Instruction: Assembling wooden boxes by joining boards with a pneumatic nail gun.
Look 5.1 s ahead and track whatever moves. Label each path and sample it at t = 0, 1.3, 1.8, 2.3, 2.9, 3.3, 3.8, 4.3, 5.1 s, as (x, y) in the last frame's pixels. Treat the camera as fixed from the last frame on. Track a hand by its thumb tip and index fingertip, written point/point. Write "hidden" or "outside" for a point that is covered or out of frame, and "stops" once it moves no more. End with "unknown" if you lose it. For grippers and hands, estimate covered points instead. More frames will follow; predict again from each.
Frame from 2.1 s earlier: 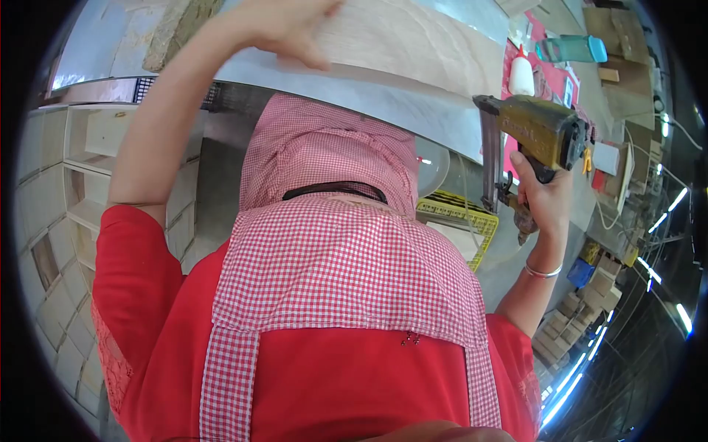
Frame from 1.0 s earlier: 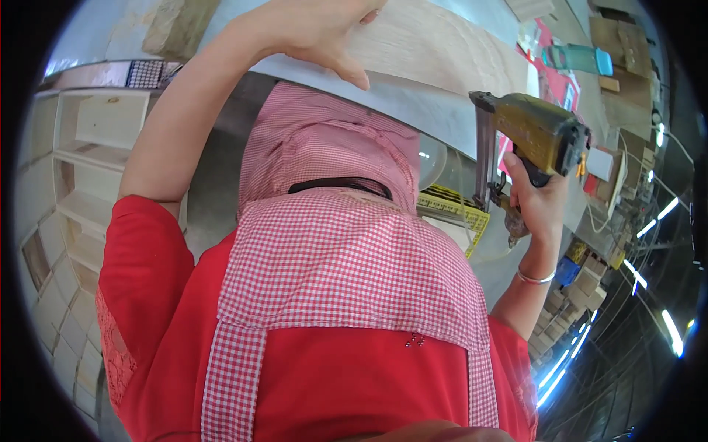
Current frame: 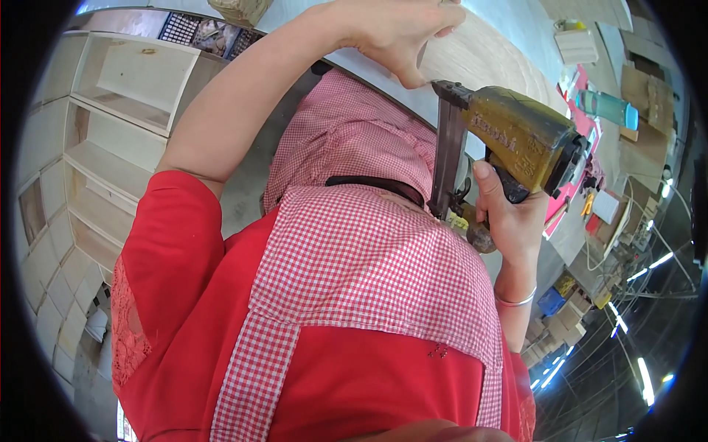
gold pneumatic nail gun: (507, 146) (525, 188) (528, 193) (534, 183) (532, 184) (549, 183) (559, 193) (558, 191) (547, 183)
wooden box with plywood bottom: (487, 64) (454, 53) (456, 61) (456, 62) (456, 64) (448, 54) (463, 81) (466, 81) (484, 86)
left hand: (420, 78)/(439, 28) outside outside outside outside outside (399, 86)/(409, 48) (395, 92)/(412, 51) (435, 105)/(453, 54)
right hand: (479, 164)/(487, 156) (504, 203)/(520, 191) (509, 206)/(524, 192) (515, 198)/(525, 190) (514, 197)/(522, 189) (530, 191)/(534, 193) (545, 198)/(546, 203) (545, 197)/(546, 199) (531, 192)/(534, 194)

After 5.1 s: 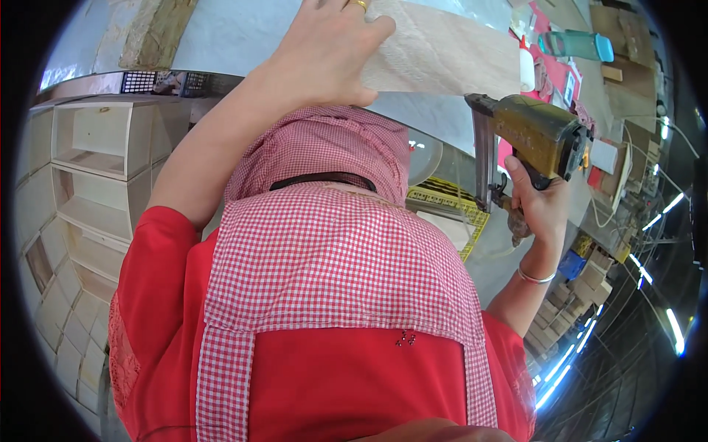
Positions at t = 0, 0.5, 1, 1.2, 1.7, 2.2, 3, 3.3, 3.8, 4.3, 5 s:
gold pneumatic nail gun: (528, 141) (520, 146) (517, 143) (495, 140) (513, 185) (536, 205) (511, 150) (509, 149) (513, 149) (509, 149) (500, 153)
wooden box with plywood bottom: (434, 53) (436, 51) (413, 47) (424, 46) stops
strip of nails: hidden hidden hidden hidden hidden hidden (551, 115) (541, 108) (558, 118) (562, 126) (500, 129)
left hand: (372, 85)/(376, 26) (380, 69)/(385, 16) (324, 105)/(328, 1) (340, 91)/outside (454, 213)/(464, 191) (467, 202)/(466, 173) (439, 197)/(430, 181) (437, 195)/(427, 178) (444, 198)/(430, 177) (432, 195)/(424, 176) (444, 201)/(432, 175)
right hand: (510, 156)/(515, 158) (498, 157)/(502, 155) (493, 159)/(500, 155) (472, 158)/(481, 152) (486, 193)/(487, 190) (536, 204)/(529, 202) (553, 132)/(552, 136) (542, 117)/(545, 118) (561, 130)/(562, 130) (567, 138)/(566, 135) (506, 126)/(510, 123)

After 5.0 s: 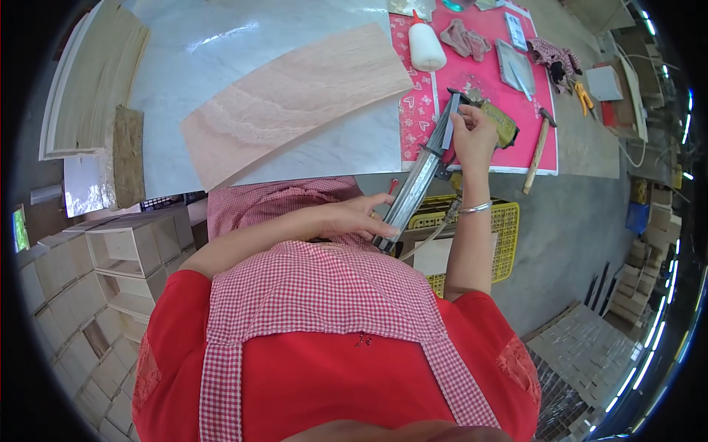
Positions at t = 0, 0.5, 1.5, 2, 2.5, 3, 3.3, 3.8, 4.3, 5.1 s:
gold pneumatic nail gun: (454, 149) (451, 150) (472, 139) (464, 137) (470, 135) (531, 148) (465, 146) (412, 118) (406, 117) (316, 150)
wooden box with plywood bottom: (297, 102) (297, 102) (297, 102) (297, 102) (297, 102) (297, 102) (297, 97) (289, 96) (288, 98) (255, 111)
left hand: (397, 232)/(395, 205) (396, 233)/(396, 209) (392, 234)/(393, 206) (383, 247)/(388, 194) (386, 240)/(387, 217) (372, 208)/(370, 182) (239, 162)/(212, 133) (237, 167)/(211, 120) (242, 166)/(213, 115) (238, 185)/(201, 113)
right hand: (453, 114)/(459, 108) (452, 115)/(459, 111) (431, 127)/(450, 117) (442, 117)/(460, 110) (473, 137)/(478, 142) (502, 175)/(520, 167) (448, 177)/(462, 166) (397, 149)/(415, 129) (393, 150)/(408, 134) (311, 191)/(331, 167)

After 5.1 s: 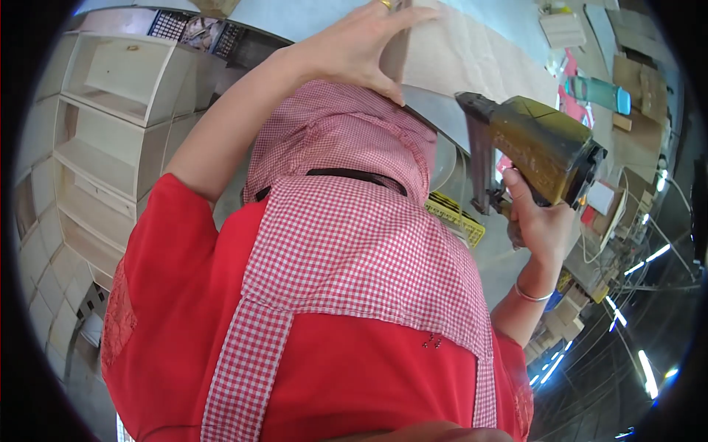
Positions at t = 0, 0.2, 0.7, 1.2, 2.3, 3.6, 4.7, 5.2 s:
gold pneumatic nail gun: (531, 149) (508, 138) (498, 150) (514, 133) (554, 107) (532, 146) hidden (533, 163)
wooden box with plywood bottom: (473, 57) (468, 50) (469, 57) (465, 49) (444, 50) outside (126, 281) (112, 281)
left hand: (407, 95)/(445, 11) (408, 95)/(443, 12) (412, 97)/(446, 10) (415, 95)/(425, 1) (390, 109)/outside (375, 9)/outside (126, 288)/(124, 284) (125, 292)/(123, 290)
right hand: (510, 170)/(521, 162) (483, 162)/(498, 149) (464, 168)/(482, 154) (481, 149)/(497, 140) (535, 124)/(542, 126) (540, 140)/(551, 141) (501, 79)/(517, 65) (469, 92)/(489, 74)

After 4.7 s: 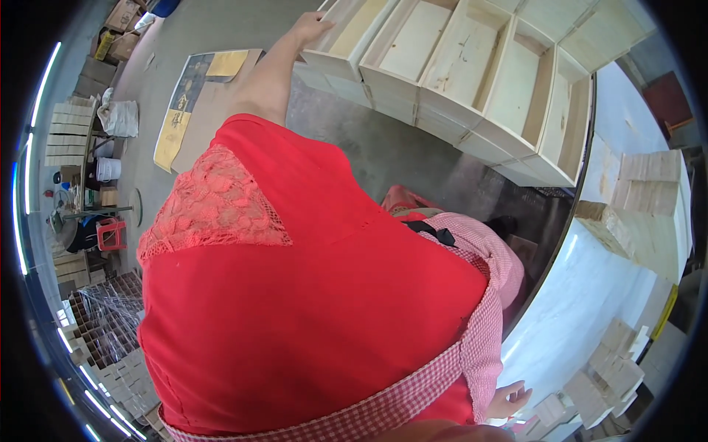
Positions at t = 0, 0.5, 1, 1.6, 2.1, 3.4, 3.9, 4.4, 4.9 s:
wooden box with plywood bottom: (348, 28) (336, 4) (473, 59) hidden hidden hidden hidden hidden hidden
small wooden end board: hidden hidden (545, 411) (539, 417) (510, 404) (507, 375) (505, 365) (521, 361) (530, 354)
long wooden side board: hidden hidden (674, 214) (676, 227) (681, 240) (581, 242) (584, 256) (583, 285) (576, 293)
left hand: (335, 23)/(336, 20) (317, 15)/(315, 12) (523, 47)/(505, 45) (665, 245)/(681, 219) (683, 240)/(687, 235) (533, 302)/(556, 318) (536, 311)/(559, 328) (538, 344)/(565, 361) (529, 356)/(555, 368)
right hand: (526, 383)/(531, 389) (514, 368)/(524, 376) (545, 399)/(528, 423) (539, 412)/(522, 437) (512, 389)/(509, 413) (501, 361)/(514, 380) (505, 357)/(507, 377) (520, 351)/(530, 370) (526, 336)/(540, 361)

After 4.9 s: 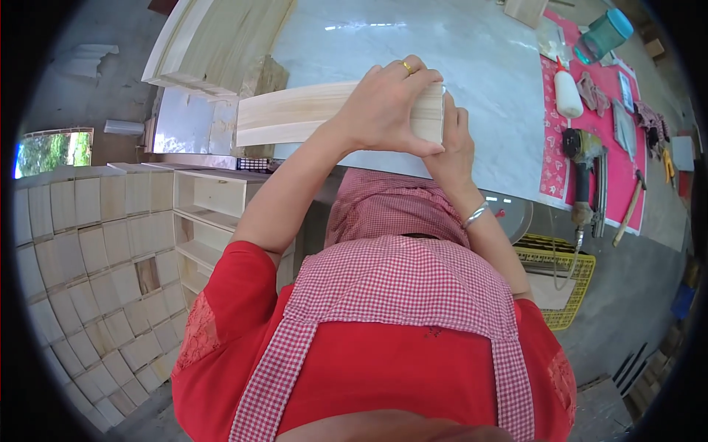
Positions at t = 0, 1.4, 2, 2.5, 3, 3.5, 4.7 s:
small wooden end board: (445, 113) (440, 118) (434, 122) (427, 115) (427, 113) (422, 110) (435, 119)
long wooden side board: (332, 113) (333, 112) (332, 112) (323, 106) (323, 101) (318, 96) (327, 97)
left hand: (430, 143)/(436, 80) (429, 145)/(434, 86) (423, 146)/(429, 88) (418, 142)/(426, 85) (413, 134)/(425, 82) stops
right hand: (423, 131)/(447, 92) (418, 144)/(448, 89) (420, 179)/(437, 135) (427, 146)/(437, 131) (412, 133)/(453, 88) (393, 177)/(437, 117) (574, 169)/(591, 172)

